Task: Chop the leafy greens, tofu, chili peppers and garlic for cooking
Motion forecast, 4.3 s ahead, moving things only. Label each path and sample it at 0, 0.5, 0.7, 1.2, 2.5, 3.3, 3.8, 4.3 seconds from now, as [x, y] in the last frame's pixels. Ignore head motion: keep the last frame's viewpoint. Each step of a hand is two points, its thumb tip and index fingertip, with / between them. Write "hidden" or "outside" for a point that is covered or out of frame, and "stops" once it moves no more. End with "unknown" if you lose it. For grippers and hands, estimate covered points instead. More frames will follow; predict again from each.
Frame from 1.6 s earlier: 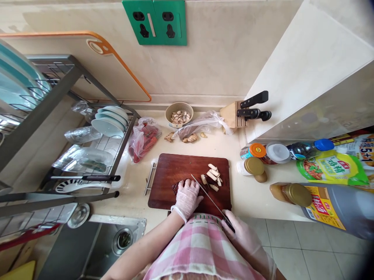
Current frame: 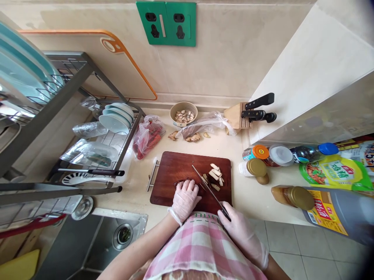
cleaver with black handle: [210, 191] [210, 199] [210, 201] [210, 191] [208, 196] [210, 199] [205, 192] [221, 192]
brown dried tofu block: [199, 189] [200, 191] [200, 190] [201, 189] [201, 190] [200, 189] [200, 188] [206, 180]
left hand: [200, 198]/[198, 189] [200, 196]/[198, 192] [197, 193]/[197, 192] [195, 193]/[197, 194] [193, 193]/[196, 192] [194, 193]/[197, 192] [194, 193]/[196, 193] [208, 188]/[205, 185]
right hand: [220, 211]/[218, 204] [221, 219]/[219, 211] [222, 220]/[220, 212] [218, 210]/[217, 206] [217, 213]/[217, 215] [220, 219]/[219, 222] [214, 211]/[214, 214] [229, 210]/[227, 210]

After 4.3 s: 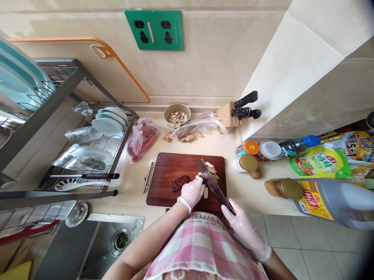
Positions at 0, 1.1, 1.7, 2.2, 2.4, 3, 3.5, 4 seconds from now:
cleaver with black handle: [215, 187] [221, 203] [220, 201] [216, 202] [215, 200] [215, 201] [214, 202] [204, 192]
brown dried tofu block: [183, 180] [183, 180] [190, 185] [192, 187] stops
left hand: [203, 185]/[201, 183] [188, 171]/[183, 170] [190, 188]/[187, 182] [192, 194]/[188, 182] [197, 195]/[190, 180] [197, 194]/[189, 185] stops
right hand: [223, 204]/[222, 205] [238, 226]/[233, 215] [234, 221]/[230, 212] [227, 222]/[224, 213] [225, 221]/[223, 212] [224, 221]/[222, 214] [223, 221]/[222, 214] [214, 208]/[212, 203]

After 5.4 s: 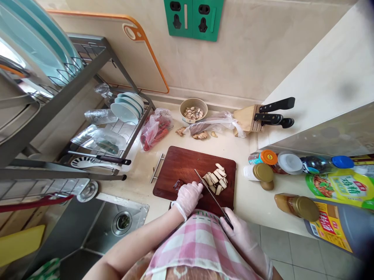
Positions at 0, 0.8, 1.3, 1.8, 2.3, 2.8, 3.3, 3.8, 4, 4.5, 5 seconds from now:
cleaver with black handle: [213, 197] [211, 193] [213, 198] [213, 196] [207, 192] [212, 199] [210, 197] [210, 191] [211, 198] [209, 198] [205, 191]
left hand: [200, 195]/[197, 189] [200, 191]/[198, 188] [199, 191]/[199, 187] [195, 191]/[197, 189] stops
right hand: [223, 217]/[221, 210] [220, 210]/[219, 204] [222, 216]/[219, 212] [222, 215]/[220, 210] [219, 211]/[217, 210] [222, 217]/[220, 217] [220, 215]/[219, 216] [219, 210]/[218, 208] [221, 217]/[221, 221] [221, 217]/[220, 220] [214, 207]/[214, 208]

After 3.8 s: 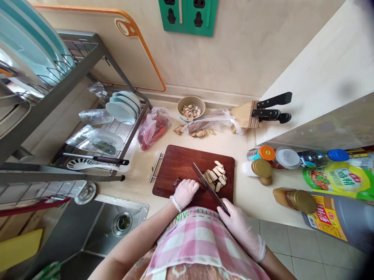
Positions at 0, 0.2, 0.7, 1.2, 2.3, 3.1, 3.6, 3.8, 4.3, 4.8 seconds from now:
cleaver with black handle: [210, 188] [210, 194] [209, 195] [205, 188] [218, 199] [215, 202] [218, 202] [216, 202] [213, 197] [213, 199]
brown dried tofu block: [177, 184] [177, 184] [177, 184] [177, 184] hidden [178, 186] [192, 189] stops
left hand: [195, 187]/[196, 188] [197, 188]/[195, 189] [198, 187]/[196, 187] [197, 187]/[195, 187] [208, 181]/[209, 173] [179, 194]/[175, 178] [190, 194]/[192, 183] [192, 197]/[188, 191] [193, 196]/[192, 187] [193, 196]/[191, 189]
right hand: [219, 206]/[218, 204] [221, 213]/[221, 217] [221, 213]/[221, 216] [214, 204]/[214, 205] [238, 215]/[229, 202] [228, 222]/[224, 213] [229, 221]/[226, 212] [227, 221]/[224, 210] [226, 214]/[222, 208] [227, 218]/[223, 210]

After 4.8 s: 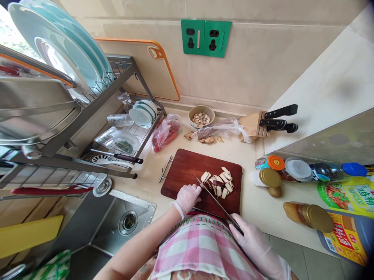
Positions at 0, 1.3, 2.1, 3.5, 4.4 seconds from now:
cleaver with black handle: [219, 205] [211, 198] [212, 199] [209, 199] [205, 198]
right hand: [233, 225]/[229, 218] [222, 215]/[219, 211] [223, 217]/[221, 212] [220, 216]/[219, 215] [217, 215]/[216, 215]

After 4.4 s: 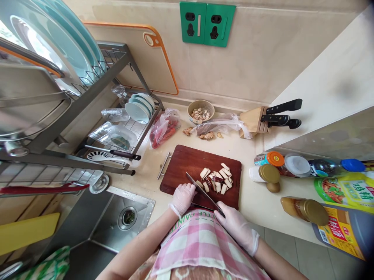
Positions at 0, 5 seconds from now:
cleaver with black handle: [205, 194] [199, 167]
left hand: [195, 192]/[192, 191] [259, 186]/[251, 175]

